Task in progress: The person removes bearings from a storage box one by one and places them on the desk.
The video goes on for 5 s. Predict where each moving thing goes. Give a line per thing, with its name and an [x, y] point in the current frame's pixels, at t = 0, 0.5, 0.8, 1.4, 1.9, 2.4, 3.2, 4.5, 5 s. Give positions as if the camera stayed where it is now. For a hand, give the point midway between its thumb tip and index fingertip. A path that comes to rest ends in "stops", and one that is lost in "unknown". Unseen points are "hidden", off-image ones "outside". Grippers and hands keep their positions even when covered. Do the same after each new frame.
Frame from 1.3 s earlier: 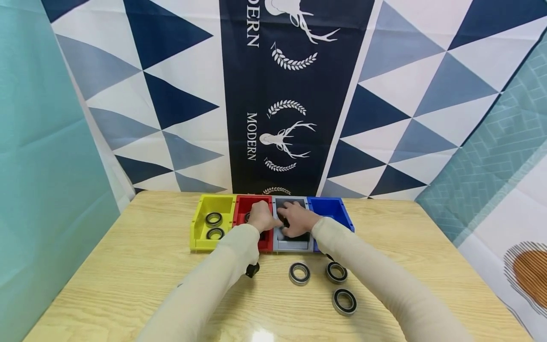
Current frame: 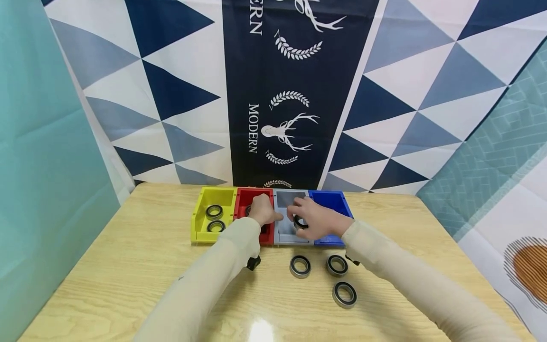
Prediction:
black and silver ball bearing: [301, 221] [303, 239] [301, 256] [304, 292] [306, 298] stops
left hand: [287, 215] [288, 215] [288, 215] [287, 216] [288, 217] [285, 216] [266, 218] [272, 226] [274, 227]
right hand: [304, 227] [306, 247] [304, 262] [310, 300] [311, 305] [306, 304] [285, 205] [279, 209] [279, 209]

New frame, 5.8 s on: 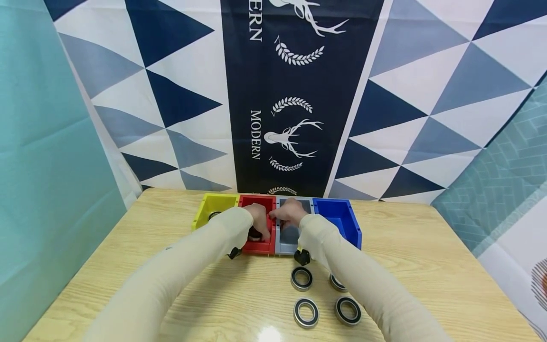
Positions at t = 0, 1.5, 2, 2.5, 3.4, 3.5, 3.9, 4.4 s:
black and silver ball bearing: [255, 234] [249, 243] [248, 255] [254, 272] [255, 276] stops
left hand: [274, 237] [272, 245] [270, 257] [268, 280] [268, 286] [269, 286] [272, 272] [272, 242]

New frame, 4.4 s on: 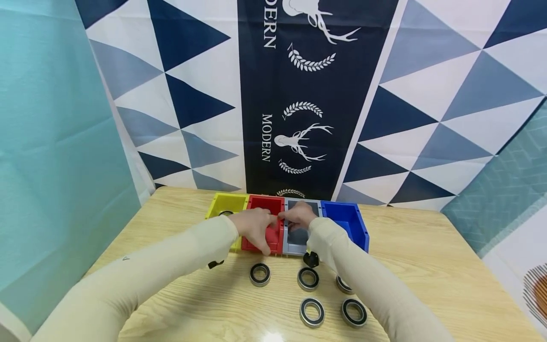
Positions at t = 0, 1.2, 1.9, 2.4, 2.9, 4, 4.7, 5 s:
black and silver ball bearing: hidden hidden hidden hidden [263, 228] [260, 243] [262, 277] [258, 296]
left hand: [281, 241] [281, 229] [284, 234] [285, 232] [284, 228] [276, 252] [275, 288] [269, 306]

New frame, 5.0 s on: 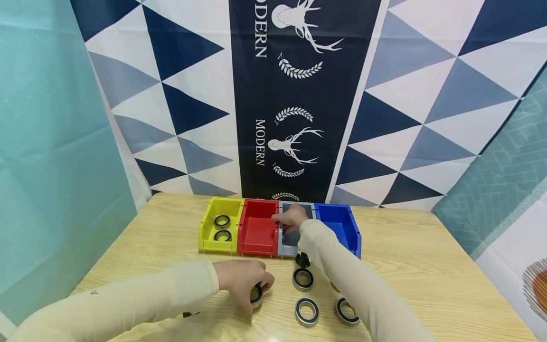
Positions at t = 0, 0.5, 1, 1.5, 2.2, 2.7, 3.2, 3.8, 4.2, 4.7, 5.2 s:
black and silver ball bearing: [254, 294] [251, 306] stops
left hand: [264, 303] [262, 315] [263, 314] [266, 315] [267, 313] [249, 280] [236, 235] [234, 226] [235, 230] [237, 226] [238, 233]
right hand: [285, 220] [285, 221] [285, 220] [285, 220] [285, 220] [285, 221] [285, 218] [269, 205] [254, 209] [248, 215] [248, 214]

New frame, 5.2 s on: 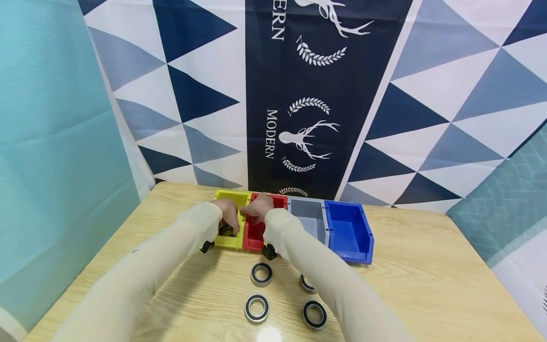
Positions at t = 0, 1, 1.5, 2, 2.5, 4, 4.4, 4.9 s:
black and silver ball bearing: [227, 230] [227, 229] [225, 228] [223, 228] [222, 229] [214, 247] [213, 253] [215, 260]
left hand: [244, 230] [245, 232] [242, 230] [241, 231] [239, 230] [236, 249] [233, 256] [233, 263]

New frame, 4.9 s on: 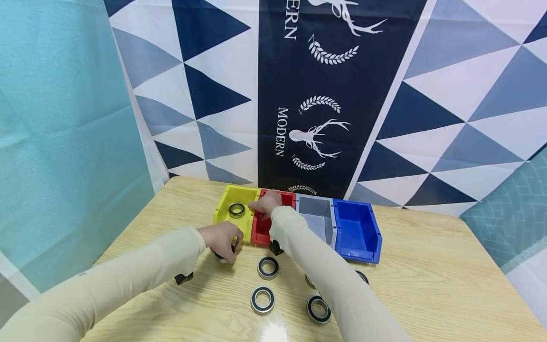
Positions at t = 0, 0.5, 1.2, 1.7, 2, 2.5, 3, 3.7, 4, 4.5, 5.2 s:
black and silver ball bearing: [237, 210] [237, 210] [237, 210] [237, 210] [237, 210] [237, 210] [238, 213] [240, 217] [241, 219] [239, 221] [235, 221]
left hand: [241, 257] [241, 260] [239, 264] [243, 247] [246, 235] [248, 214] [253, 216] [253, 221] [254, 223] [250, 223] [249, 224]

